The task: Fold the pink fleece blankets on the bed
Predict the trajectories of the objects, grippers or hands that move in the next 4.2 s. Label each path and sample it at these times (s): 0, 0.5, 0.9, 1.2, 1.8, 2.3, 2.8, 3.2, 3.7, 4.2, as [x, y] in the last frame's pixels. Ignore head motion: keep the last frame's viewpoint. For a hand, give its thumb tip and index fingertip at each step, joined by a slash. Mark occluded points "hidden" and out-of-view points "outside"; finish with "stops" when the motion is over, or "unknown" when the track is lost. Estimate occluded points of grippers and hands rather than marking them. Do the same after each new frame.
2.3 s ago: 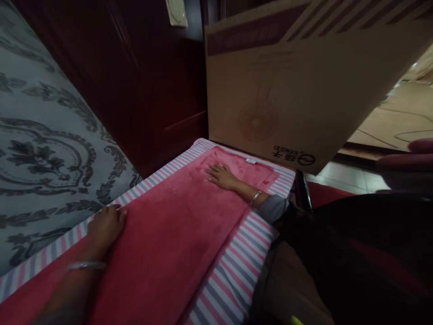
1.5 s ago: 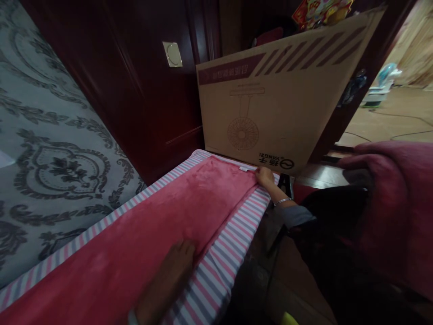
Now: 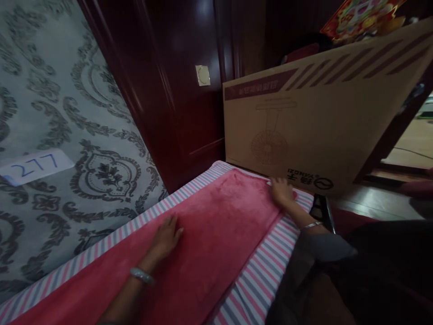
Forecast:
pink fleece blanket: [179, 262] [189, 249] [184, 256] [187, 246] [186, 241] [181, 241] [181, 241] [156, 254] [158, 253] [160, 258]
left hand: [180, 228]/[178, 217] [180, 224]/[177, 214] [166, 217]/[163, 217] [161, 207]/[160, 209] [184, 210]/[180, 197] [197, 222]/[198, 207] [222, 252]/[224, 229] [235, 253]/[233, 246] [235, 251]/[239, 248] [248, 255]/[246, 231]
right hand: [267, 186]/[266, 180] [232, 181]/[230, 175] [236, 176]/[239, 175] [237, 164]/[237, 164] [226, 173]/[226, 168] [242, 181]/[241, 176] [256, 195]/[254, 186] [280, 185]/[278, 184] [285, 190]/[280, 184] [255, 204]/[256, 192]

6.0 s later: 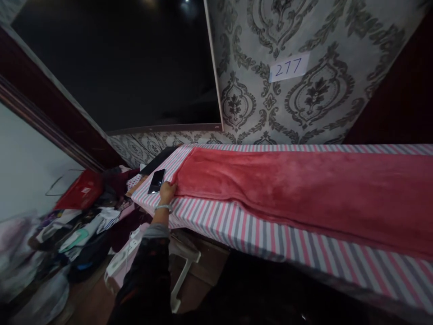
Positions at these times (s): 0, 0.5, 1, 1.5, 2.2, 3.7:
pink fleece blanket: [315, 188] [311, 188] [317, 187] [312, 187] [309, 187] [289, 188]
left hand: [174, 184]/[171, 186] [169, 185]/[166, 187] [170, 184]/[166, 188] [169, 181]/[166, 185] [169, 185]/[166, 189] [191, 149]/[188, 153]

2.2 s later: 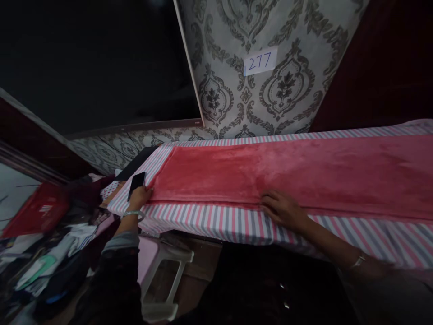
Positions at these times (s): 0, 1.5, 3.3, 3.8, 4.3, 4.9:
pink fleece blanket: [288, 174] [270, 177] [276, 175] stops
left hand: [152, 189]/[148, 194] [173, 149]/[170, 154] [196, 145]/[189, 142] [232, 159]/[231, 150] [229, 155]/[224, 147] [199, 148]/[195, 142]
right hand: [262, 204]/[256, 203] [305, 169]/[302, 163] unknown

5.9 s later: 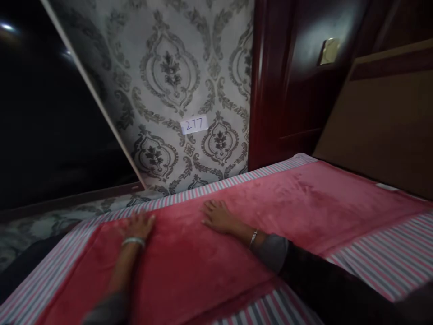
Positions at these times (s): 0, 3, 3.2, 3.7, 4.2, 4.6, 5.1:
pink fleece blanket: [233, 239] [233, 239] [233, 239] [237, 220] [237, 221] [239, 221] [241, 219]
left hand: [152, 217]/[143, 212] [200, 225]/[198, 212] [252, 256]/[251, 237] [277, 252]/[282, 248] [277, 249]/[281, 246] [277, 253]/[284, 251] [276, 253]/[283, 249]
right hand: [202, 220]/[201, 208] [354, 200]/[347, 190] [380, 204]/[364, 195] [386, 218]/[364, 206] [381, 215]/[363, 206] [390, 218]/[374, 212] [389, 214]/[374, 207]

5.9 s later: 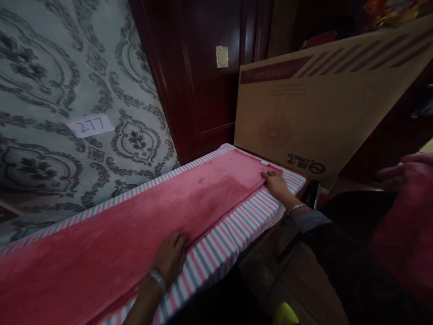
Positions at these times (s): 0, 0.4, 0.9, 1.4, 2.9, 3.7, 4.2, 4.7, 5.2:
pink fleece blanket: [156, 221] [154, 227] [159, 229] [165, 229] [164, 233] [167, 228] stops
left hand: [181, 245]/[188, 238] [183, 248]/[190, 243] [191, 251]/[193, 246] outside/[100, 315] outside outside outside outside outside
right hand: [266, 180]/[262, 175] [272, 182]/[267, 178] [195, 240]/[186, 235] [182, 261]/[175, 252] [182, 269]/[181, 265] [178, 279]/[179, 271] [164, 289]/[154, 270] [154, 246]/[149, 233] [160, 250]/[155, 235]

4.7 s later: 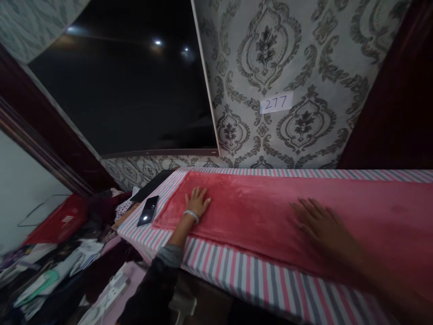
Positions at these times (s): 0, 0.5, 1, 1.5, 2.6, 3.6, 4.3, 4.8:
left hand: [207, 199]/[204, 191] [201, 193]/[195, 189] [200, 181]/[196, 177] stops
right hand: [300, 224]/[293, 209] [296, 231]/[290, 213] [299, 235]/[292, 214] [219, 189]/[219, 179] [256, 189]/[256, 181] [202, 185]/[202, 177] [239, 184]/[244, 176] [229, 212]/[233, 199]

